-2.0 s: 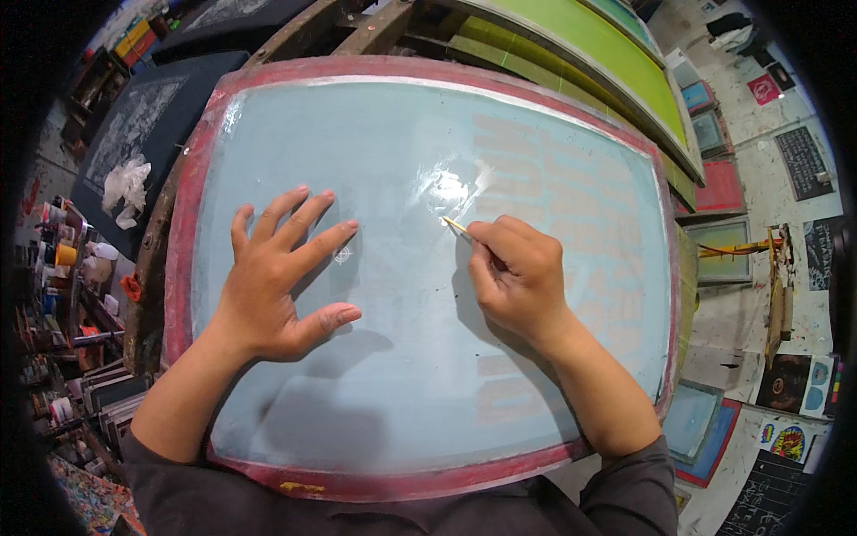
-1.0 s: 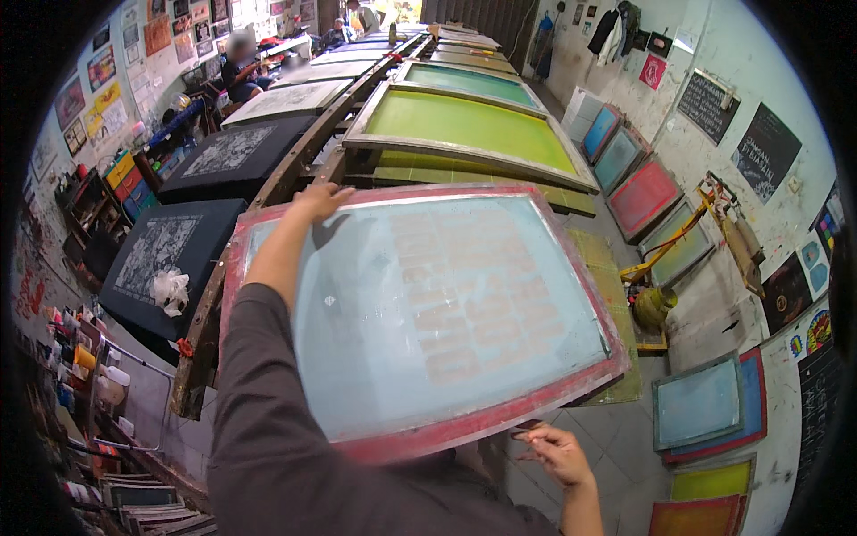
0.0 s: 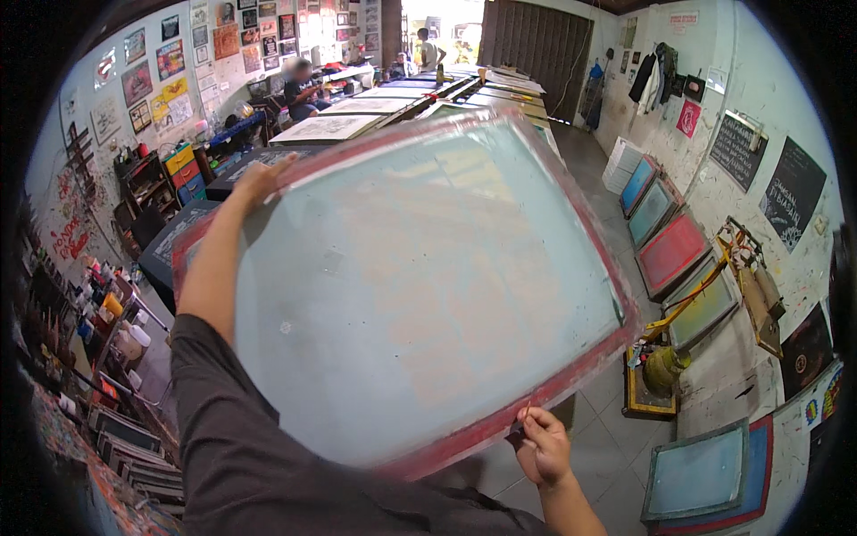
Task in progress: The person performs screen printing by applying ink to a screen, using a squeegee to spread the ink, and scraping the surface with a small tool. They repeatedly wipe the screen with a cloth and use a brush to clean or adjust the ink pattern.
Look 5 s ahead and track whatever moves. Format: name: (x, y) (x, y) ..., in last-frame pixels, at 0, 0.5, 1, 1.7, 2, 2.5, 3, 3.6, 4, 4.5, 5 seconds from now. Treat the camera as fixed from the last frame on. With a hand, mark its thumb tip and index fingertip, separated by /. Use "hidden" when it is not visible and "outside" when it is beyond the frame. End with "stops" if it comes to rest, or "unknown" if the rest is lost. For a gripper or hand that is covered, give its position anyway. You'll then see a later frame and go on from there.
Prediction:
red-framed light blue printing screen: (408, 288) (396, 294) (399, 291) (400, 312) (384, 324) (383, 324) (389, 326) (382, 329) stops
thin yellow stick: (528, 410) hidden hidden hidden hidden hidden (631, 315) (495, 338) (406, 347) stops
left hand: (295, 175)/(285, 175) (192, 232)/(199, 255) (239, 408)/(256, 388) (327, 414)/(336, 404) (345, 419)/(353, 409) (350, 413)/(363, 401) (326, 423)/(351, 415) (367, 345)/(363, 323) unknown
right hand: (527, 419)/(520, 414) (579, 294)/(568, 293) (539, 126)/(526, 127) (666, 274)/(659, 268) (668, 289)/(660, 285) (660, 306)/(651, 306) (635, 327)/(625, 320) (506, 336)/(498, 334) (412, 359)/(410, 351) (407, 360)/(405, 357) (411, 361)/(404, 354)

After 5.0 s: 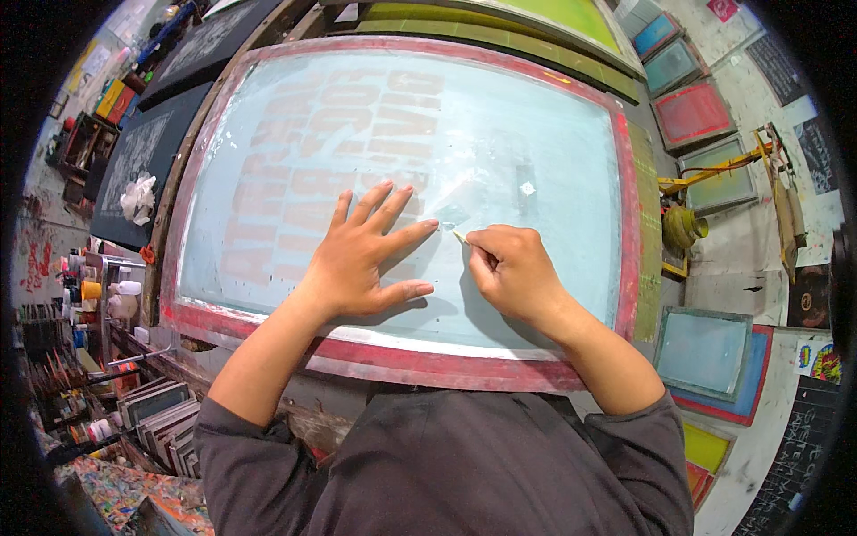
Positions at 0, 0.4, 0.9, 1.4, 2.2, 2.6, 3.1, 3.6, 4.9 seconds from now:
thin yellow stick: (461, 239) (464, 238) (462, 236) (462, 237) (513, 173) (518, 187) (508, 200) (475, 232) (468, 238)
right hand: (479, 252)/(466, 242) (479, 251)/(472, 248) (478, 246)/(466, 238) (479, 247)/(467, 240) (509, 185)/(502, 178) (510, 193)/(510, 191) (500, 205)/(494, 198) (495, 247)/(480, 238) (487, 248)/(482, 242)

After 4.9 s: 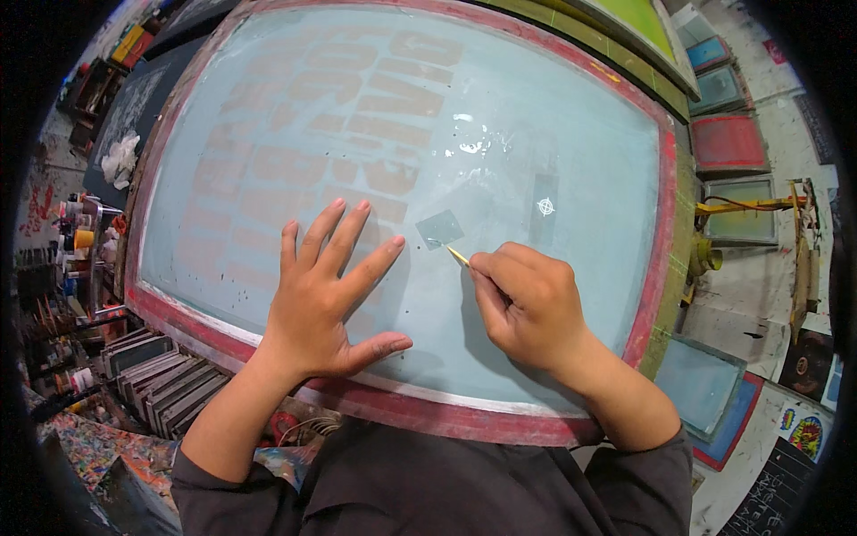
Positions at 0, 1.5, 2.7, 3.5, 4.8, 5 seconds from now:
thin yellow stick: (459, 257) (466, 270) (461, 259) (457, 272) (494, 223) (494, 221)
left hand: (411, 341)/(392, 243) (409, 337)/(396, 243) (410, 364)/(403, 265) (414, 374)/(409, 273) (381, 374)/(386, 249) (370, 353)/(387, 238)
right hand: (482, 272)/(475, 266) (503, 261)/(486, 250) (488, 289)/(483, 269) (477, 305)/(473, 284) (502, 240)/(497, 231) (503, 239)/(498, 230)

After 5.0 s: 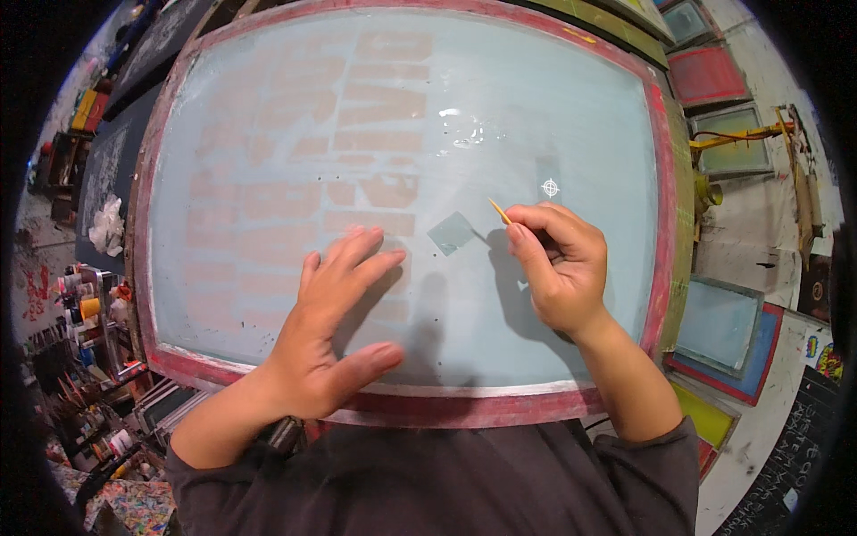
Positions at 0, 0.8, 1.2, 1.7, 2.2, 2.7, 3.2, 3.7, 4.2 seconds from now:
thin yellow stick: (501, 213) (505, 201) (501, 197) (236, 251) (148, 285) (152, 292) hidden hidden hidden
left hand: (409, 371)/(399, 253) (472, 316)/(472, 187) (459, 320)/(464, 197) (196, 476)/(175, 420) (224, 487)/(222, 469) (173, 424)/(175, 413) (147, 384)/(154, 378) (116, 353)/(124, 352) (91, 277)/(100, 272)
right hand: (513, 229)/(506, 221) (518, 220)/(507, 210) (517, 216)/(506, 207) (251, 156)/(249, 131) (151, 279)/(155, 272) (158, 302)/(162, 290) (118, 339)/(109, 318) (100, 309)/(97, 296) (80, 246)/(79, 238)

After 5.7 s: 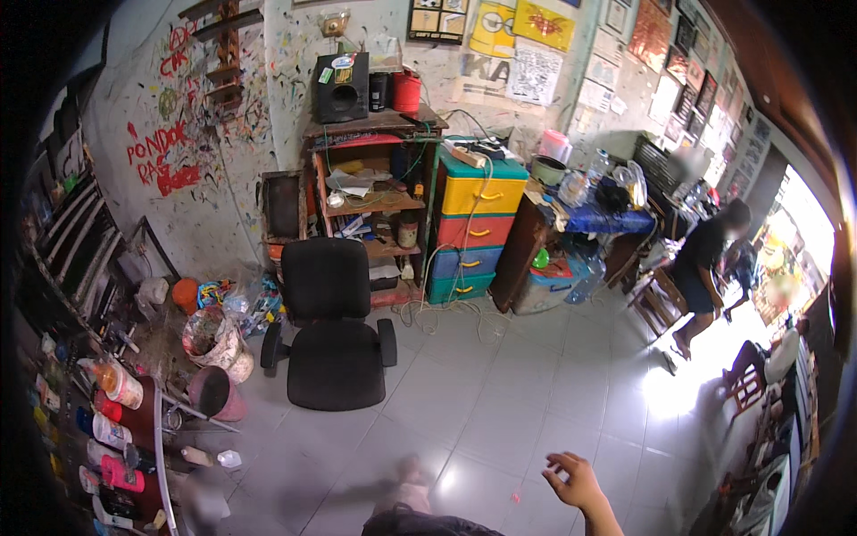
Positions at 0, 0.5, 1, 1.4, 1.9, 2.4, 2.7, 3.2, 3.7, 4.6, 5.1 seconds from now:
left hand: (300, 520)/(295, 523) (295, 415)/(297, 420) (285, 356)/(287, 363) (281, 291)/(281, 299) (283, 285)/(285, 292) (288, 316)/(285, 323) (294, 330)/(292, 339) (302, 345)/(304, 357) (313, 336)/(317, 352) (320, 393)/(323, 403) (403, 423)/(405, 425)
right hand: (544, 475)/(548, 461) (454, 270)/(450, 257) (450, 115)/(448, 110) (427, 63)/(427, 61) (384, 52)/(378, 50) (375, 56)/(372, 58) (372, 60)/(371, 65) (378, 58)/(378, 68) (376, 59)/(376, 64) (382, 25)/(381, 20) unknown

